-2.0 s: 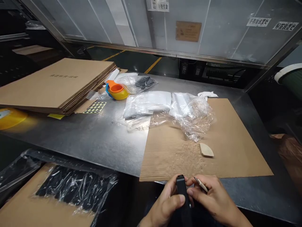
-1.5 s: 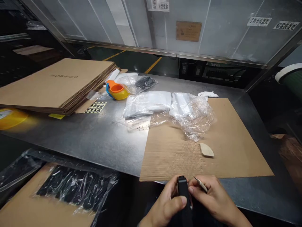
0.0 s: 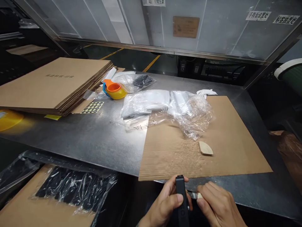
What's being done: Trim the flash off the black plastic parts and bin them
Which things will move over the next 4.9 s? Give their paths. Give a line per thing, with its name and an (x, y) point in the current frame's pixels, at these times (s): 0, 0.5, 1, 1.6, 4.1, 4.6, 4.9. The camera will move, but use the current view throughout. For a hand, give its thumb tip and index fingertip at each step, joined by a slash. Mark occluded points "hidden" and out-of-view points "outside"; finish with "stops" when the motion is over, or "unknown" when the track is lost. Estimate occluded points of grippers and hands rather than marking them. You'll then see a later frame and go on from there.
black plastic casing: (182, 201) (183, 200) (183, 201) (183, 201) (186, 147) stops
slim utility knife: (199, 197) (198, 198) (198, 198) (198, 199) (222, 158) stops
right hand: (199, 200)/(199, 206) (196, 200)/(200, 209) (197, 201)/(199, 208) (197, 201)/(199, 211) (190, 114)/(191, 112) (185, 118)/(187, 115) (190, 112)/(190, 117)

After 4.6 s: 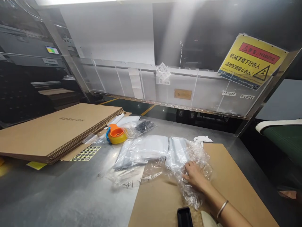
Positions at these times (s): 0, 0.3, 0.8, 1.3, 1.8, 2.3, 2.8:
black plastic casing: (185, 219) (185, 219) (185, 219) (185, 219) (185, 219) outside outside
small clear plastic bag: hidden (189, 167) outside outside outside (156, 217) outside
right hand: (183, 171)/(185, 168) (189, 167)/(189, 172) outside outside outside outside outside

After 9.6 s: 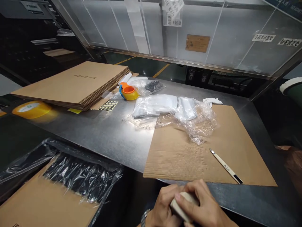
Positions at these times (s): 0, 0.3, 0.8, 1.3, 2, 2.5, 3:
black plastic casing: (182, 211) (179, 194) (173, 185) (181, 206) (181, 203) (174, 191) (171, 179)
beige wedge-shaped pad: (184, 205) (187, 190) (184, 186) (181, 183) (189, 180) (184, 205) (200, 179)
left hand: (182, 209)/(187, 194) (182, 208)/(183, 172) (166, 166)/(176, 160) (175, 176)/(189, 209) (176, 173)/(187, 169) (172, 164)/(178, 159) (167, 160)/(173, 160)
right hand: (192, 208)/(179, 191) (190, 200)/(185, 176) unknown

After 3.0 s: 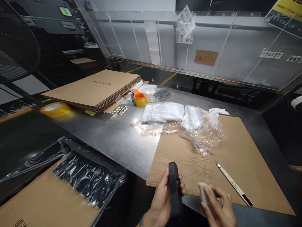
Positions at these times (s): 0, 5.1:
black plastic casing: (175, 191) (165, 183)
slim utility knife: (234, 183) (191, 210)
beige wedge-shaped pad: (206, 194) (206, 173)
left hand: (172, 169)/(178, 170) (154, 168)/(163, 157)
right hand: (207, 201)/(204, 188) (194, 216)/(190, 201)

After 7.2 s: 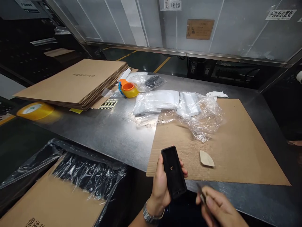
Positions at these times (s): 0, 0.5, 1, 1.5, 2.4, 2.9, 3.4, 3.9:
black plastic casing: (174, 172) (186, 186) (191, 197) (195, 205) (187, 191) (185, 191) (190, 199) (187, 196)
slim utility knife: (216, 182) (237, 165) stops
left hand: (164, 154)/(179, 153) (182, 162)/(198, 179) (187, 169)/(200, 187) (188, 177)/(208, 213) (180, 165)/(191, 171) (178, 164)/(193, 180) (186, 172)/(196, 179) (182, 168)/(201, 187)

